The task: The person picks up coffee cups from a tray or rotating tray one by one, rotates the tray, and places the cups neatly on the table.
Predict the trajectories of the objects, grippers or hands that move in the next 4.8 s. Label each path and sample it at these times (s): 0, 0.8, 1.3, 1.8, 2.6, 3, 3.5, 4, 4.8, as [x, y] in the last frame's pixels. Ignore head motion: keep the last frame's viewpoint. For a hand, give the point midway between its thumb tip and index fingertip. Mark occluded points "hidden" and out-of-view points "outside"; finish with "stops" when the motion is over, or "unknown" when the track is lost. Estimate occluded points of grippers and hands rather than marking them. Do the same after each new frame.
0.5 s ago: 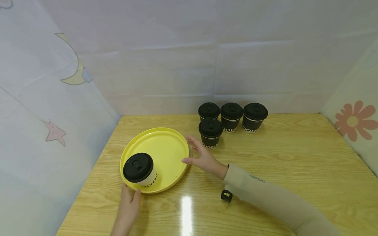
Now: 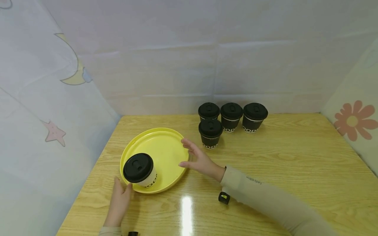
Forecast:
white coffee cup with black lid: [141, 170] [149, 171] [154, 170] [156, 169] [159, 167] [159, 167] [158, 168] [160, 167] [182, 149]
left hand: [124, 180] [136, 183] [128, 181] [131, 181] [134, 184] stops
right hand: [184, 152] [179, 157] [178, 158] [177, 159] [171, 162] [168, 163] [162, 169] [164, 166] [185, 147]

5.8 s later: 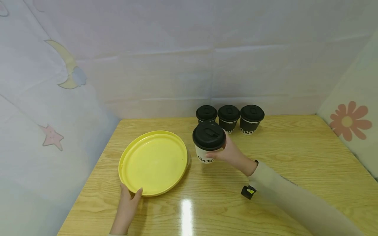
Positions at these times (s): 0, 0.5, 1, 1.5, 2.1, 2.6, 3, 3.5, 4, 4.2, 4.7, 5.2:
white coffee cup with black lid: [209, 142] [222, 139] [233, 137] [238, 136] [238, 136] [236, 134] stops
right hand: [212, 140] [225, 137] [235, 135] [241, 135] [240, 134] [240, 132] [239, 132] [238, 133] [237, 133] [238, 132] [242, 133] [243, 135]

